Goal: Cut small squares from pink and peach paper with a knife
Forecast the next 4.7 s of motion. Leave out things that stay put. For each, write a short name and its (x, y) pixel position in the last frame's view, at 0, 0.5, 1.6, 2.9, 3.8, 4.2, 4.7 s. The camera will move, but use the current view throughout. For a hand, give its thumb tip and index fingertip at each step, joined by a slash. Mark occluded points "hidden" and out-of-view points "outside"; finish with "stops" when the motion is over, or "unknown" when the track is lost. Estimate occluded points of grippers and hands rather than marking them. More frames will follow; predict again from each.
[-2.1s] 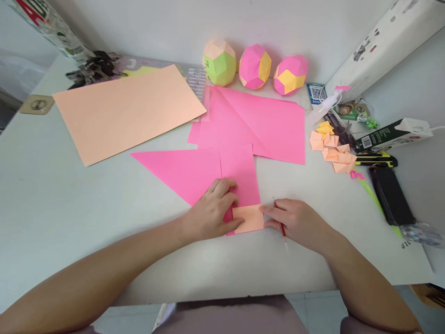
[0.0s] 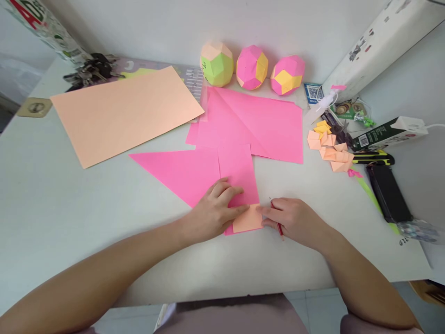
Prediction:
left hand: (237, 208)/(248, 209) (243, 224)/(249, 209) stops
right hand: (265, 215)/(263, 216) (270, 213)/(268, 220) (271, 213)/(267, 219) (278, 213)/(274, 224) stops

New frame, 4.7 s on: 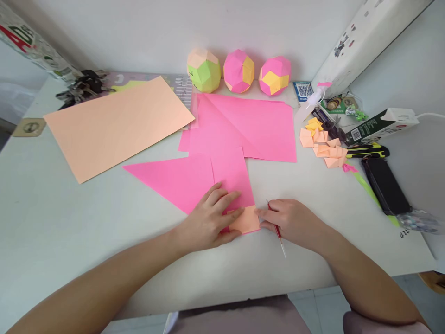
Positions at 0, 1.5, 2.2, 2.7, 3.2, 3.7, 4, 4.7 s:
thin red pen refill: (277, 229) (275, 228) (253, 248) (253, 248) (254, 248) (254, 247) (253, 247) (275, 212)
left hand: (240, 229)/(244, 212) (232, 226)/(230, 220) (234, 227)/(231, 218) (234, 227)/(230, 219) (234, 227)/(231, 219) (234, 227)/(230, 219) (234, 227)/(230, 219) (233, 220)/(227, 214)
right hand: (271, 214)/(271, 227) (260, 226)/(250, 225) (235, 238)/(235, 246) (235, 236)/(234, 246) (235, 237)/(235, 246) (235, 238)/(235, 247) (234, 238)/(236, 247) (256, 201)/(250, 200)

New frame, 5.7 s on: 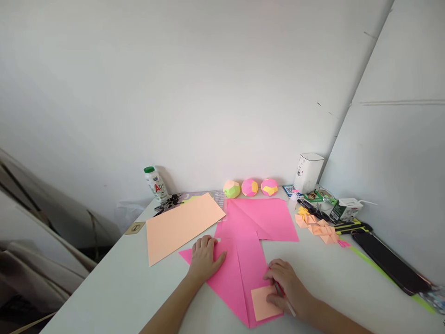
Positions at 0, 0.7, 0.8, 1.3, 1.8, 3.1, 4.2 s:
small peach paper square: (265, 302) (264, 285) (264, 285) (266, 288) (276, 293) (276, 293) (301, 295)
creased pink paper sheet: (233, 269) (234, 272) (235, 271) (234, 269) (240, 274) (252, 281) (257, 299)
thin red pen refill: (282, 295) (278, 276) (277, 275) (275, 273) (275, 264) (287, 258) (293, 269)
left hand: (222, 251)/(218, 244) (225, 253)/(219, 241) (225, 253)/(219, 242) (225, 254)/(220, 243) (229, 255)/(225, 244) (231, 257)/(230, 249) (212, 313)/(220, 312)
right hand: (273, 296)/(267, 286) (270, 280)/(265, 260) (270, 279)/(265, 260) (267, 274)/(262, 258) (266, 261)/(265, 252) (276, 252)/(282, 255) (291, 251)/(290, 264)

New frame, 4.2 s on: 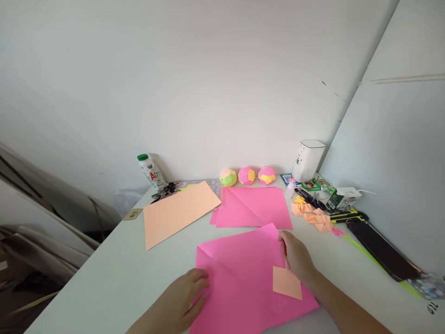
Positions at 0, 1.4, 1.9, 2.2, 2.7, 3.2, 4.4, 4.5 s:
small peach paper square: (287, 283) (223, 262) (215, 251) (218, 247) stops
creased pink paper sheet: (249, 281) (280, 307) (273, 298) stops
thin red pen refill: (285, 255) (255, 259) (239, 257) (242, 252) (239, 254) (238, 251) (239, 255) (239, 256)
left hand: (204, 293)/(212, 292) (264, 331)/(264, 280) (241, 305)/(240, 272) (245, 317)/(240, 273) (242, 296)/(235, 260) (241, 291)/(232, 263) stops
right hand: (284, 238)/(283, 250) (246, 259)/(247, 263) (236, 256)/(224, 251) (235, 248)/(229, 245) (235, 249)/(228, 254) (234, 246)/(227, 249) (240, 249)/(228, 250) (239, 249)/(228, 250)

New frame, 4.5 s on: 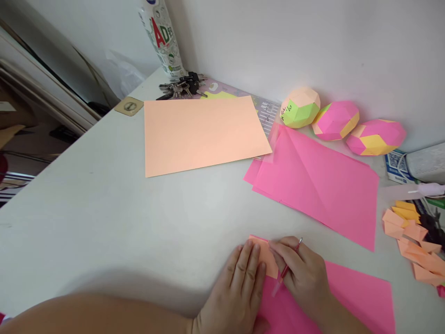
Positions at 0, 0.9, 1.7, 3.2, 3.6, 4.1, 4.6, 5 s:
thin red pen refill: (286, 268) (287, 266) (286, 264) (286, 266) (297, 266) (320, 281) stops
left hand: (274, 312)/(264, 262) (269, 306)/(262, 268) (261, 310)/(262, 280) (268, 309)/(265, 264) (267, 324)/(272, 266) (268, 326)/(278, 269) stops
right hand: (287, 252)/(269, 246) (287, 251)/(269, 245) (282, 250)/(267, 245) (286, 250)/(268, 244) (288, 248)/(282, 244) (296, 256)/(293, 261) (296, 256)/(301, 271) (297, 257)/(300, 271)

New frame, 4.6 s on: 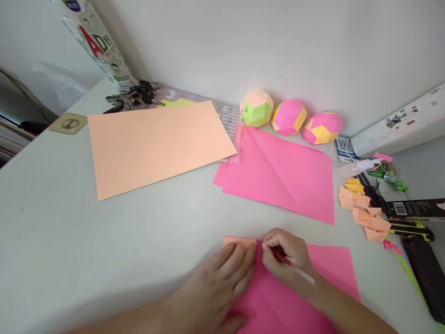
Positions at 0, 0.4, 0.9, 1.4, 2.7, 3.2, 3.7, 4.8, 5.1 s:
small peach paper square: (239, 244) (239, 244) (239, 244) (239, 244) (239, 244) (240, 242) (247, 241) (269, 258) (269, 258)
thin red pen refill: (286, 262) (286, 262) (286, 262) (286, 263) (285, 254) (289, 251) (292, 249) (306, 257) (302, 263)
left hand: (251, 316)/(256, 259) (250, 317)/(255, 259) (250, 315)/(256, 259) (250, 316)/(257, 259) (252, 318)/(254, 268) (250, 320)/(248, 272) (259, 322)/(260, 266) (275, 324)/(285, 273) (276, 323)/(278, 269)
right hand: (267, 244)/(271, 257) (268, 244)/(271, 257) (267, 244)/(270, 257) (267, 244)/(270, 257) (268, 243)/(275, 251) (272, 243)/(277, 251) (275, 242)/(275, 244) (283, 250)/(287, 255) (285, 250)/(284, 259)

